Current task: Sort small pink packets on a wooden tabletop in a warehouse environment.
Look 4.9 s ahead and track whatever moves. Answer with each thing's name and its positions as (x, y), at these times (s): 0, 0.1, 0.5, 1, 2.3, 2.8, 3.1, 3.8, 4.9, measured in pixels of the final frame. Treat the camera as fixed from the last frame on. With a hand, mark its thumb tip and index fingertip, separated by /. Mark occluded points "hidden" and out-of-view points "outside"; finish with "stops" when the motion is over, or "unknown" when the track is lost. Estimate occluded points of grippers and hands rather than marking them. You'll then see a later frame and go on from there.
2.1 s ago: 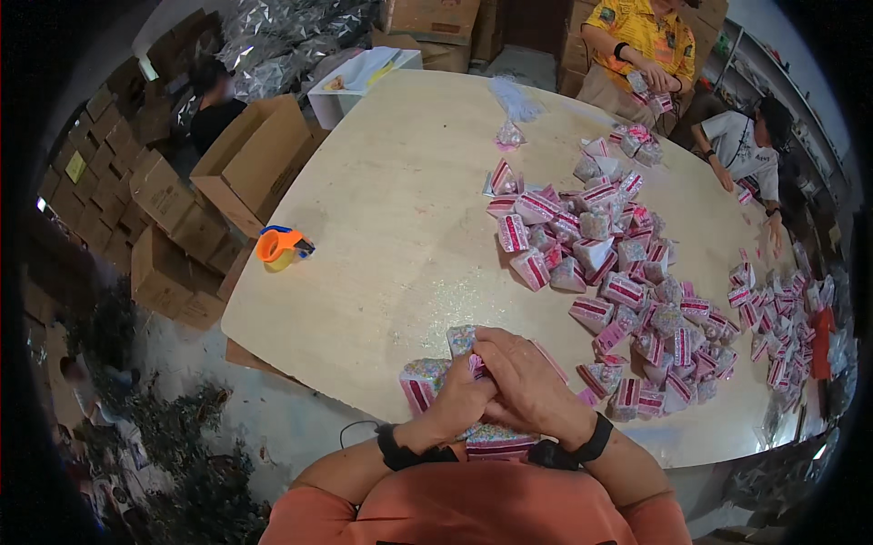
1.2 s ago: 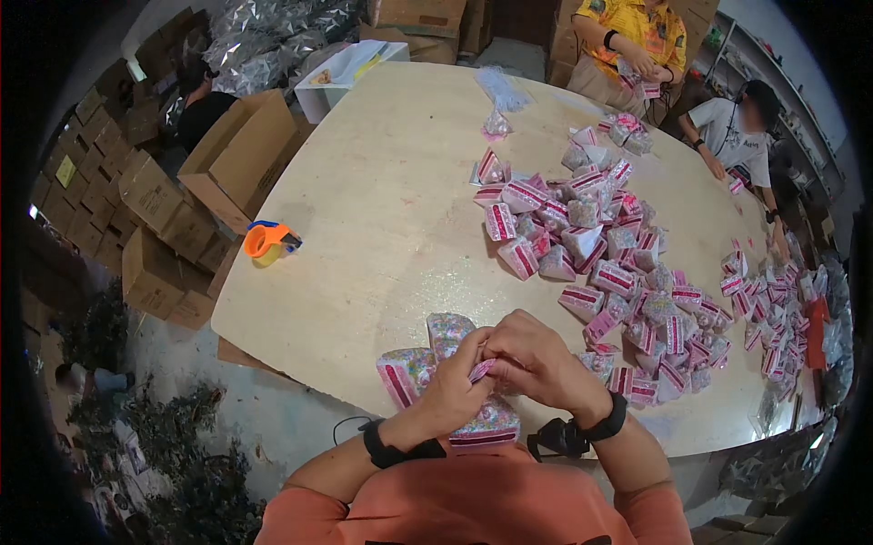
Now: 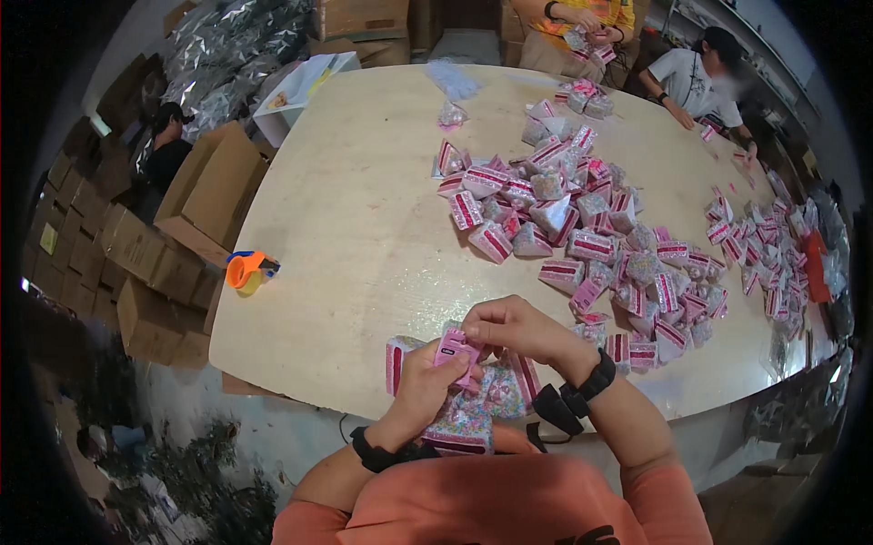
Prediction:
bunch of glittery cake-slice ornaments with pink tags: (464, 388) (460, 388) (434, 389) (414, 391) (430, 389) (431, 391) (432, 397) (429, 417) (425, 403)
left hand: (466, 353)/(475, 351) (461, 350)/(473, 345) (451, 348)/(460, 344) (436, 359)/(445, 344) (438, 354)/(449, 342) (436, 356)/(447, 343) (435, 363)/(445, 350) (444, 386)/(454, 377) (439, 378)/(443, 373)
right hand: (468, 338)/(469, 343) (465, 341)/(465, 337) (442, 375)/(444, 318) (425, 372)/(425, 318) (435, 333)/(439, 338) (439, 335)/(442, 344) (436, 345)/(438, 351) (442, 365)/(438, 375) (452, 379)/(455, 377)

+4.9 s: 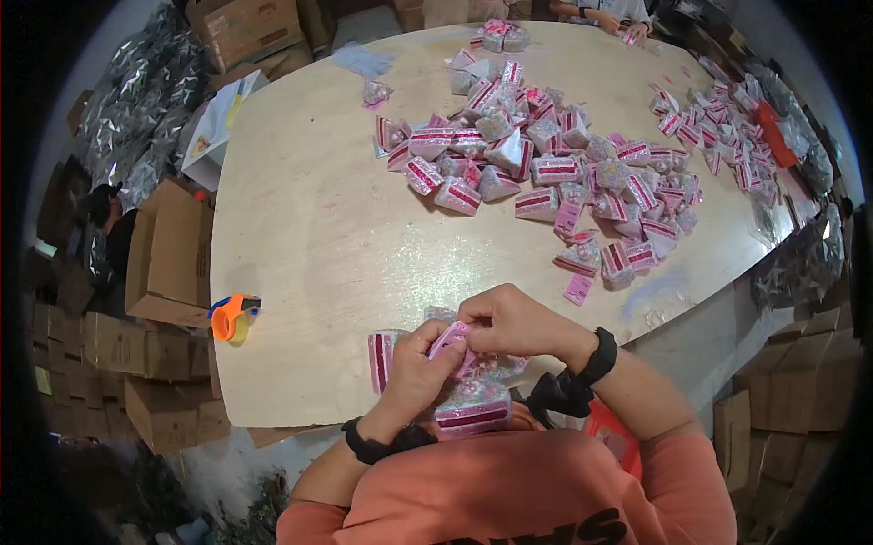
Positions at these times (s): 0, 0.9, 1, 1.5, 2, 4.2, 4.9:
bunch of glittery cake-slice ornaments with pink tags: (457, 375) (443, 354) (443, 353) (447, 357) (448, 357) (400, 337) (416, 340)
left hand: (461, 344)/(462, 338) (445, 311)/(460, 302) (446, 310)/(460, 302) (446, 314)/(455, 303) (449, 317)/(457, 307) (444, 339)/(413, 302) (458, 350)/(411, 293)
right hand: (474, 340)/(476, 337) (452, 351)/(446, 283) (451, 346)/(446, 282) (462, 315)/(455, 285) (454, 303)/(451, 307) (424, 337)/(426, 356) (435, 346)/(432, 356)

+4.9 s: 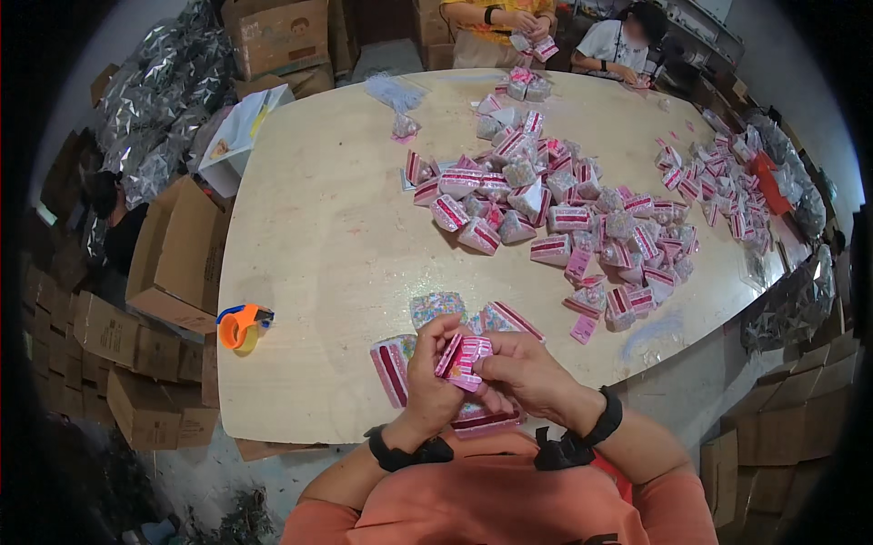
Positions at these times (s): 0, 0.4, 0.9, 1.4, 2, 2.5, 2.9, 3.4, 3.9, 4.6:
bunch of glittery cake-slice ornaments with pink tags: (456, 360) (451, 355) (458, 359) (450, 348) (440, 347) (456, 362) (452, 360) (445, 362) (441, 369) (447, 369)
left hand: (491, 372)/(452, 318) (493, 368)/(452, 315) (485, 372)/(479, 327) (484, 375)/(467, 328) (476, 373)/(466, 330) (480, 386)/(467, 331) (426, 356)/(447, 318) (469, 401)/(447, 337) (469, 401)/(457, 352) (473, 404)/(461, 350)
right hand: (476, 365)/(473, 374) (475, 366)/(470, 368) (475, 365)/(470, 367) (467, 363)/(464, 363) (458, 366)/(459, 373) (466, 364)/(456, 365) (472, 359)/(466, 364) (477, 362)/(476, 366) (478, 374)/(474, 379) (479, 372)/(475, 378)

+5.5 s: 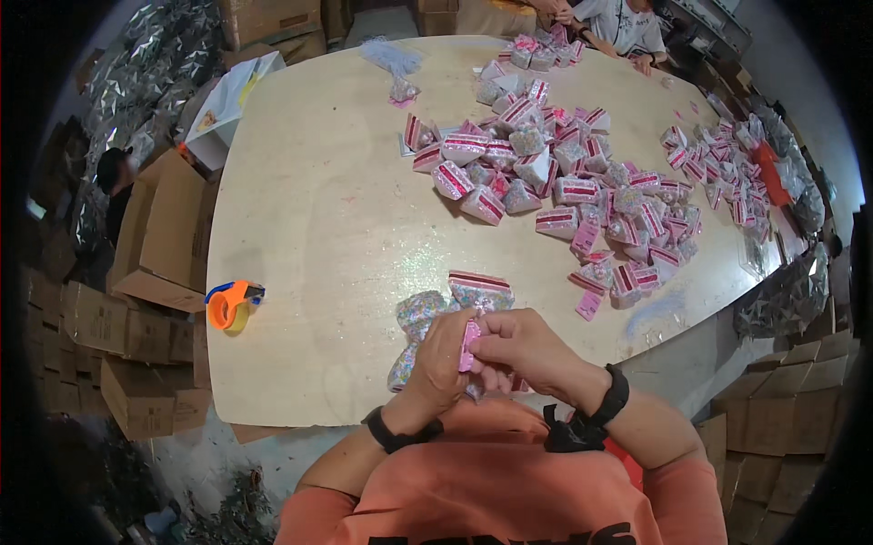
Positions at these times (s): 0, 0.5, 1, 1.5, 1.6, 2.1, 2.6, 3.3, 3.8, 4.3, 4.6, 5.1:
bunch of glittery cake-slice ornaments with pink tags: (454, 335) (486, 376) (488, 377) (487, 381) (481, 373) (485, 358) (481, 359) (497, 360) (496, 361) (475, 372) (459, 376) (462, 403)
left hand: (478, 349)/(474, 311) (477, 338)/(488, 328) (487, 337)/(497, 337) (486, 340)/(490, 330) (476, 342)/(479, 332) (466, 327)/(474, 322) (464, 328)/(468, 321) (479, 334)/(481, 327) (483, 340)/(485, 335) (473, 346)/(471, 332) (451, 351)/(445, 338) (449, 402)/(455, 374)
right hand: (474, 348)/(470, 357) (472, 311)/(463, 303) (471, 314)/(474, 319) (464, 317)/(477, 314) (470, 320)/(480, 317) (560, 289)/(555, 291) (644, 341)/(638, 342) (645, 343)/(644, 345) (711, 330)/(709, 318) (695, 321)/(693, 314) (627, 297)/(617, 295) (530, 271)/(532, 280)

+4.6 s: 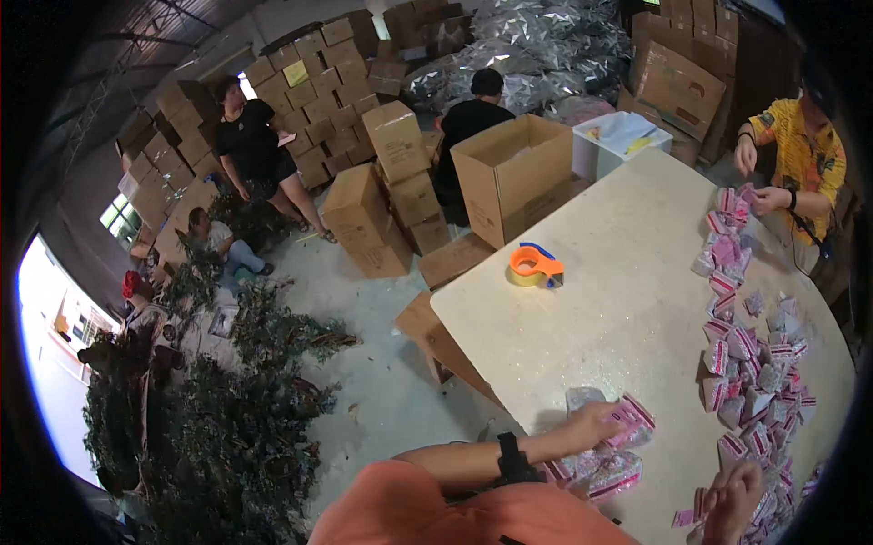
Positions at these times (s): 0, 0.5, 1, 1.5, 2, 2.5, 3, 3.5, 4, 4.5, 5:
bunch of glittery cake-slice ornaments with pink tags: (600, 444) (614, 444) (631, 459) (634, 459) (632, 466) (635, 478) (638, 490) stops
left hand: (619, 425)/(622, 416) (611, 435)/(631, 425) (637, 451)/(647, 448) (627, 452)/(637, 444) (638, 457)/(646, 455) (658, 456)/(662, 458) (665, 476)/(670, 475) (662, 480)/(672, 466) stops
right hand: (735, 476)/(731, 473) (727, 400)/(722, 408) (702, 425)/(700, 437) (707, 478)/(709, 466) (663, 457)/(660, 451) (720, 471)/(717, 472) (716, 481)/(714, 481) (726, 482)/(726, 480) (724, 479)/(722, 479) (720, 480)/(719, 479) (717, 475)/(715, 474)

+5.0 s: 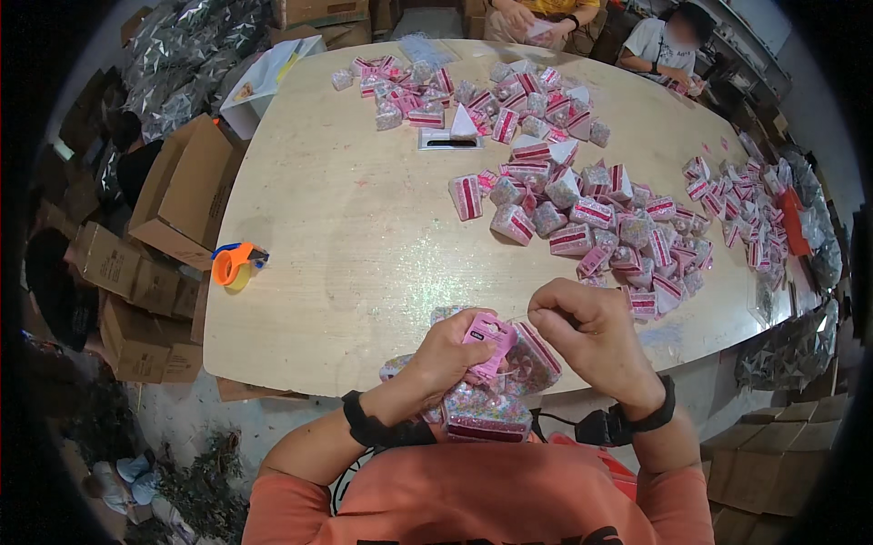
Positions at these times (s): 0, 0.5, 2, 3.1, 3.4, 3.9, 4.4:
bunch of glittery cake-slice ornaments with pink tags: (484, 373) (483, 369) (474, 361) (440, 350) (438, 356) (436, 354) (447, 353)
thin clear plastic tag fastener: (520, 319) (517, 312) (502, 311) (469, 317) (462, 318) (478, 323) (481, 327)
left hand: (496, 344)/(499, 320) (493, 341)/(496, 317) (486, 332)/(489, 308) (424, 352)/(439, 341) (420, 362)/(433, 349) (409, 361)/(422, 348) (416, 364)/(432, 352)
right hand: (541, 314)/(538, 312) (537, 307)/(537, 307) (519, 326)/(522, 317) (510, 296)/(503, 286) (477, 320)/(460, 309) (500, 310)/(490, 311) (517, 310)/(503, 297)

